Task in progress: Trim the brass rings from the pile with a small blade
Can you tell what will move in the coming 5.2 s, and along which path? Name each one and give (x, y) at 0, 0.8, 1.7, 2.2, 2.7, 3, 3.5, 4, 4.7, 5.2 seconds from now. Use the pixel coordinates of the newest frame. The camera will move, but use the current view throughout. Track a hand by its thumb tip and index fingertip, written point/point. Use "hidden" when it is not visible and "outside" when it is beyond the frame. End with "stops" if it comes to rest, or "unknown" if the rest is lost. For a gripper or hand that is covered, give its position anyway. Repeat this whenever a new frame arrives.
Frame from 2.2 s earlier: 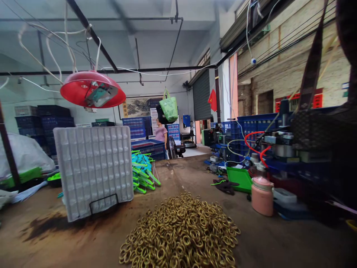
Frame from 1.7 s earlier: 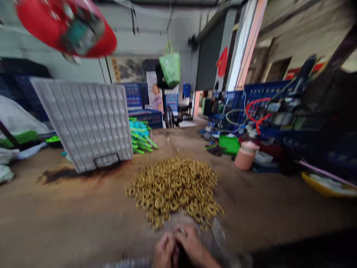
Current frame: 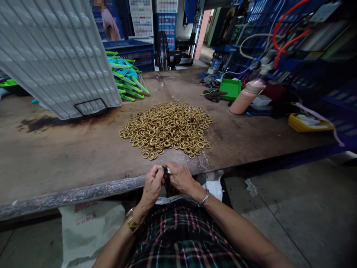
small trimming blade: (168, 170) (167, 147) (178, 150) (177, 151) (175, 152) (173, 154) (173, 154) (174, 155) (169, 163) (169, 165)
brass ring: (165, 170) (154, 183) hidden hidden hidden hidden hidden hidden hidden hidden
brass ring: hidden hidden (170, 153) (169, 153) (166, 157) (165, 160) (165, 160) (166, 160) (165, 162) (165, 163)
left hand: (164, 167)/(164, 175) (156, 168)/(158, 169) (167, 153)/(166, 152) (169, 153)/(169, 154) (166, 158)/(165, 160) (166, 159)/(166, 163) (165, 160)/(164, 164) (164, 160)/(165, 165) (164, 160)/(165, 166) (164, 161)/(164, 168)
right hand: (171, 173)/(166, 171) (168, 148)/(166, 146) (172, 150)/(174, 156) (170, 152)/(174, 158) (167, 154)/(168, 160) (166, 157)/(167, 161) (165, 156)/(167, 162) (169, 156)/(166, 159) (171, 166)/(166, 164) (172, 167)/(166, 165)

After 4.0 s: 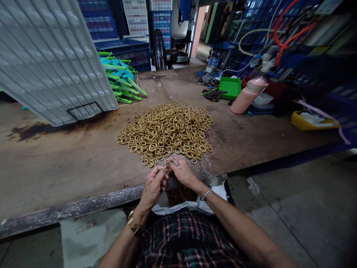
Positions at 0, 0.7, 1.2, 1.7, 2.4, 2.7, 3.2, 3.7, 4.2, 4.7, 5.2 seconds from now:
small trimming blade: (175, 162) (170, 170) (170, 171) (168, 161) (175, 159) (175, 160) (172, 165) (172, 164) (173, 161) (169, 170) (169, 172)
brass ring: (167, 167) (166, 170) (165, 171) (155, 184) hidden hidden hidden hidden hidden hidden hidden
brass ring: hidden (168, 162) (168, 162) (167, 165) (167, 168) (168, 171) (163, 169) (164, 169) (165, 168) (165, 169) (165, 171)
left hand: (165, 168)/(165, 173) (164, 169)/(165, 175) (165, 170)/(165, 176) (157, 170)/(158, 173) (165, 170)/(164, 167) (168, 172)/(169, 170) (165, 170)/(165, 173) (164, 168)/(165, 173) (165, 169)/(165, 173) (163, 168)/(163, 174) (163, 169)/(163, 176)
right hand: (169, 163)/(167, 166) (172, 173)/(167, 171) (173, 174)/(167, 172) (169, 163)/(169, 159) (169, 164)/(169, 167) (168, 167)/(169, 168) (166, 166)/(166, 168) (165, 165)/(168, 172) (167, 163)/(166, 169) (170, 173)/(167, 174) (172, 175)/(166, 174)

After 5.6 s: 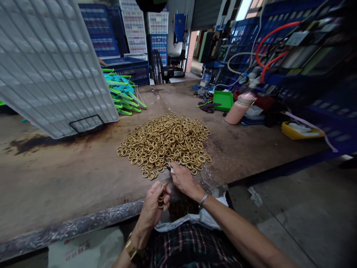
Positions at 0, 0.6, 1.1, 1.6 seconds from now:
brass ring: (165, 187) (158, 192) hidden hidden
left hand: (163, 184)/(165, 191) (160, 180)/(159, 183) (165, 178)/(165, 182) (167, 179)/(167, 185)
right hand: (173, 173)/(170, 169) (171, 170)/(168, 168) (166, 174)/(167, 179) (170, 175)/(169, 180)

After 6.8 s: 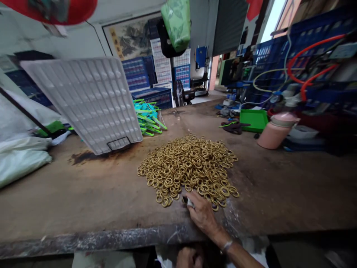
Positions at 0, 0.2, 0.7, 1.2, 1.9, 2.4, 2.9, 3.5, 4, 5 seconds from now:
small trimming blade: (189, 202) (193, 198) (195, 217) (194, 213) (191, 218) (185, 221) (182, 212) (168, 203) (186, 200) (186, 204)
brass ring: hidden hidden (187, 215) (184, 219) (182, 217) (181, 221) (181, 227) (159, 224) hidden hidden
brass ring: hidden hidden hidden hidden hidden hidden hidden hidden (177, 205) (178, 212)
right hand: (192, 204)/(183, 196) (192, 198)/(186, 192) (189, 214)/(184, 208) (185, 212)/(188, 223) (188, 218)/(184, 220) (189, 225)/(183, 224) (188, 217)/(183, 213) (171, 206)/(168, 200) (181, 203)/(180, 204) (180, 207)/(183, 213)

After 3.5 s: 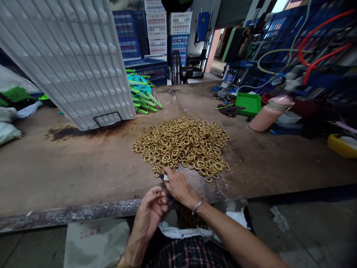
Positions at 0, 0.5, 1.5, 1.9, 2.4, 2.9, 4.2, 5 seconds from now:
small trimming blade: (165, 177) (183, 174) (184, 177) (186, 178) (178, 186) (175, 183) (181, 171) (184, 176)
brass ring: hidden (175, 178) (177, 184) (176, 183) (175, 185) (174, 189) hidden hidden
brass ring: hidden hidden hidden hidden hidden hidden (174, 176) (177, 182)
right hand: (168, 179)/(165, 174) (178, 176)/(178, 177) (178, 179)/(181, 185) (180, 179)/(180, 185) (181, 189)/(176, 188) (181, 187)/(176, 184) (176, 177)/(177, 178) (178, 178)/(180, 185)

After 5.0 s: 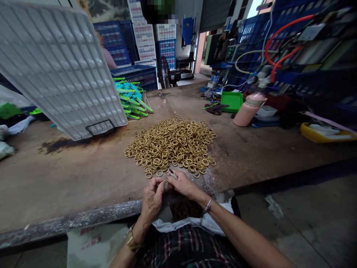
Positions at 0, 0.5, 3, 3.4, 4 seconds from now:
left hand: (164, 182)/(165, 184) (166, 184)/(167, 192) unknown

